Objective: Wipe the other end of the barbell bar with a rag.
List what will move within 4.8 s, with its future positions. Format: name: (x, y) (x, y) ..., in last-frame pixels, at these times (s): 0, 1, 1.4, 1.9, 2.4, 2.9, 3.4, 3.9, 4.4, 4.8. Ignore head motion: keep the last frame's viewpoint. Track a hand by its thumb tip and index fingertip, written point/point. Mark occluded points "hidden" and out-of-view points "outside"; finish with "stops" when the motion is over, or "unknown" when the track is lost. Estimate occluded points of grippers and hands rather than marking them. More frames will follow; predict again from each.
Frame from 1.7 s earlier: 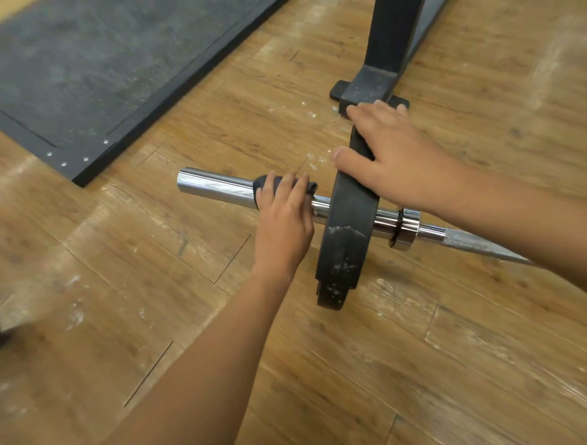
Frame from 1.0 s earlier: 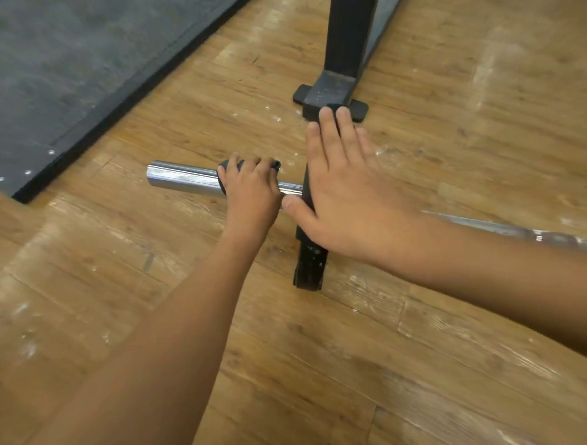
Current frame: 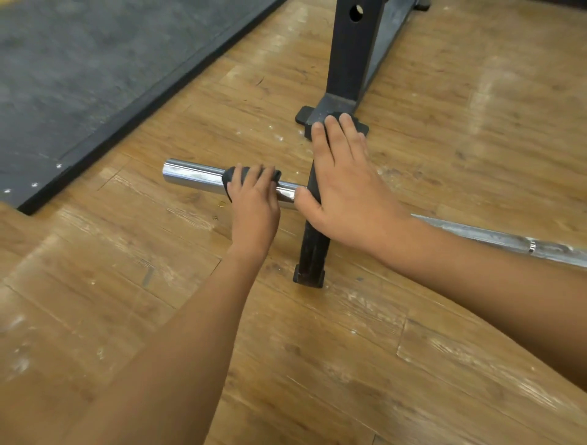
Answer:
dark grey rag: (250, 179) (260, 191) (244, 210) (239, 222) (233, 254) (243, 276) (237, 266) (249, 263) (256, 225) (241, 201)
chrome barbell with black weight plate: (369, 210) (369, 215) (367, 238) (367, 264) (369, 288) (367, 319) (371, 316) (375, 296) (373, 260) (375, 249)
left hand: (269, 184)/(270, 170) (280, 203)/(278, 178) (263, 219)/(264, 199) (259, 236)/(259, 212) (256, 265)/(253, 240) (263, 290)/(265, 265) (259, 275)/(264, 259) (273, 283)/(275, 253) (286, 251)/(283, 222) (258, 223)/(262, 190)
right hand: (301, 183)/(322, 121) (294, 207)/(315, 144) (294, 280)/(302, 211) (293, 255)/(307, 187) (284, 332)/(293, 258) (285, 407)/(282, 337) (288, 391)/(284, 322) (293, 352)/(289, 277) (311, 248)/(316, 186) (348, 217)/(348, 167)

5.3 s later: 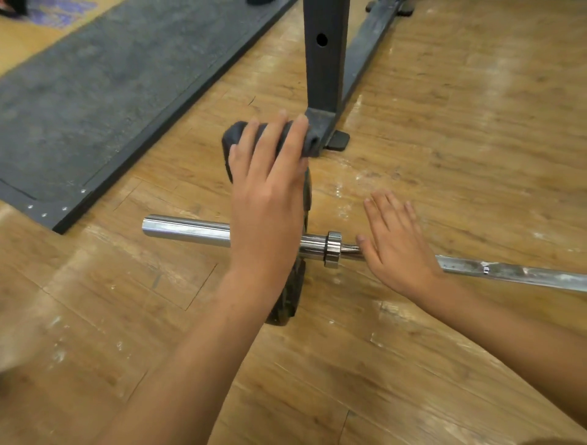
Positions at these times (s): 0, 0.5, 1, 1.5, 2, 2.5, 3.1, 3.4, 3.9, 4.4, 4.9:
dark grey rag: (266, 145) (324, 233) (328, 225) (331, 212) (329, 218) (325, 242) (328, 241) (329, 237) (330, 235) (328, 257) (327, 261)
chrome barbell with black weight plate: (333, 249) (325, 248) (327, 234) (329, 225) (327, 230) (325, 259) (328, 257) (328, 252) (323, 254) (321, 271) (321, 282)
left hand: (290, 159)/(286, 124) (329, 250)/(331, 220) (336, 235)/(333, 212) (338, 223)/(335, 202) (339, 228)/(336, 205) (336, 252)/(334, 230) (337, 251)/(340, 232) (338, 246)/(339, 228) (336, 244)/(334, 223) (337, 267)/(331, 245) (337, 270)/(332, 250)
right hand: (360, 231)/(368, 198) (389, 252)/(398, 230) (390, 235)/(395, 224) (390, 225)/(393, 216) (391, 231)/(397, 214) (384, 273)/(397, 253) (380, 264)/(398, 249) (385, 252)/(397, 241) (386, 258)/(399, 243) (387, 274)/(397, 257) (385, 286)/(398, 267)

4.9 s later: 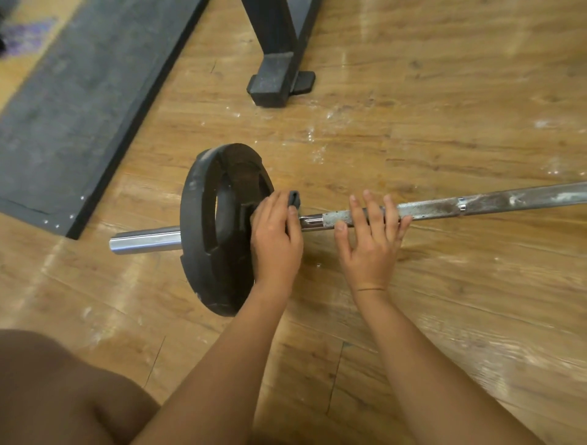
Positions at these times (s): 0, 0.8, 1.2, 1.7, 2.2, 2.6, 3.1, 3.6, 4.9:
dark grey rag: (280, 203) (283, 195) (284, 184) (284, 179) (284, 164) (287, 156) (286, 154) (289, 153) (283, 227)
chrome barbell with black weight plate: (280, 226) (284, 215) (289, 207) (289, 188) (290, 170) (292, 167) (289, 174) (288, 175) (281, 246)
left hand: (289, 209)/(285, 191) (296, 204)/(293, 182) (297, 190)/(300, 174) (295, 197)/(291, 166) (294, 176)/(291, 149) (298, 177)/(299, 145) (296, 171)/(300, 140) (297, 157)/(298, 133) (297, 238)/(295, 214)
right hand: (346, 215)/(357, 193) (347, 203)/(356, 185) (347, 196)/(356, 180) (342, 177)/(355, 160) (342, 155)/(351, 149) (343, 152)/(352, 147) (341, 158)/(351, 148) (340, 161)/(352, 147) (348, 240)/(357, 215)

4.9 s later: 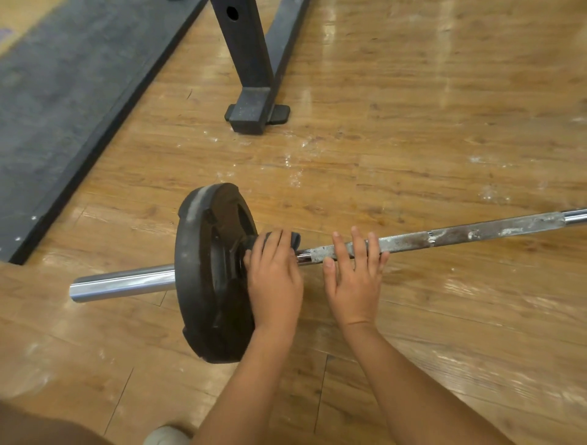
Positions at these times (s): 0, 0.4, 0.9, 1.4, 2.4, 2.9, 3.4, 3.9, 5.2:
dark grey rag: (272, 242) (274, 245) (286, 235) (305, 232) (313, 234) (306, 213) (309, 197) (307, 198) (322, 221)
chrome barbell with black weight plate: (270, 261) (268, 263) (267, 252) (277, 246) (292, 251) (276, 226) (282, 209) (279, 212) (277, 236)
left hand: (287, 253)/(283, 230) (286, 256)/(284, 231) (298, 249)/(299, 222) (319, 241)/(317, 216) (334, 233)/(330, 218) (329, 214)/(319, 199) (334, 204)/(317, 188) (322, 199)/(311, 182) (341, 231)/(338, 207)
right hand: (332, 253)/(339, 231) (332, 254)/(338, 233) (391, 240)/(387, 214) (393, 229)/(387, 215) (387, 226)/(390, 218) (389, 207)/(379, 199) (386, 196)/(382, 189) (391, 210)/(389, 187) (391, 240)/(394, 203)

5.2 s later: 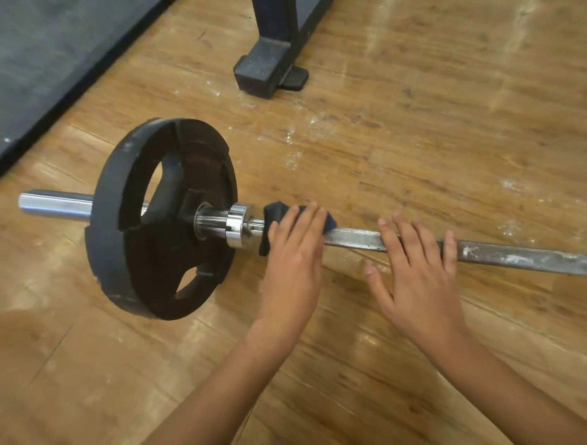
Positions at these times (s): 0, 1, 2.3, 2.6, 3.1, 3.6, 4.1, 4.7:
dark grey rag: (295, 221) (269, 261) (266, 306) (295, 299) (281, 265) (288, 225) (308, 203) (320, 180)
chrome barbell with black weight plate: (238, 226) (226, 274) (219, 313) (221, 311) (230, 265) (239, 228) (245, 201) (248, 181)
left hand: (314, 238)/(318, 209) (279, 277)/(285, 249) (268, 331)/(277, 294) (313, 306)/(322, 285) (292, 290)/(301, 263) (311, 244)/(311, 215) (321, 222)/(328, 195) (334, 202)/(346, 173)
right hand: (372, 263)/(388, 219) (373, 317)/(387, 268) (376, 365)/(388, 312) (372, 363)/(387, 309) (368, 315)/(386, 260) (362, 271)/(382, 223) (363, 242)/(381, 194) (370, 222)/(377, 168)

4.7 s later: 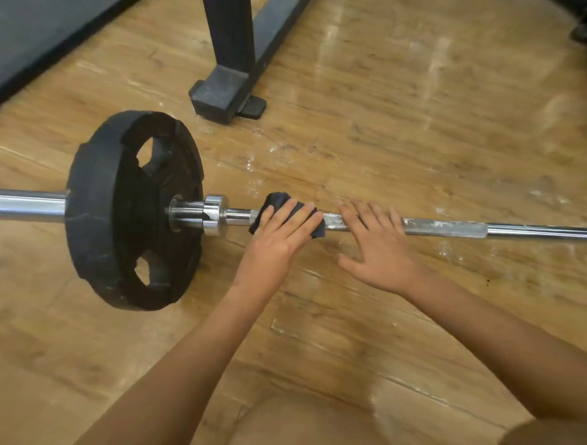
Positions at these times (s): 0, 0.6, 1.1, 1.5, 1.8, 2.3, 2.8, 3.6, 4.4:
dark grey rag: (287, 214) (287, 208) (324, 210) (321, 215) (315, 216) (304, 209) (326, 224) (317, 255) (327, 298)
chrome barbell with black weight plate: (215, 216) (215, 209) (229, 217) (234, 219) (233, 218) (234, 218) (225, 228) (222, 269) (219, 309)
left hand: (300, 234)/(312, 208) (299, 228)/(310, 204) (333, 225)/(347, 199) (344, 221)/(340, 197) (333, 223)/(328, 198) (319, 206)/(320, 194) (343, 227)/(347, 215) (334, 257)/(337, 244) (339, 314)/(343, 282)
right hand: (334, 253)/(339, 202) (400, 230)/(402, 206) (401, 250)/(405, 204) (400, 255)/(403, 202) (399, 256)/(404, 202) (399, 256)/(405, 199) (400, 270)/(406, 212) (412, 308)/(416, 247) (421, 357)/(421, 289)

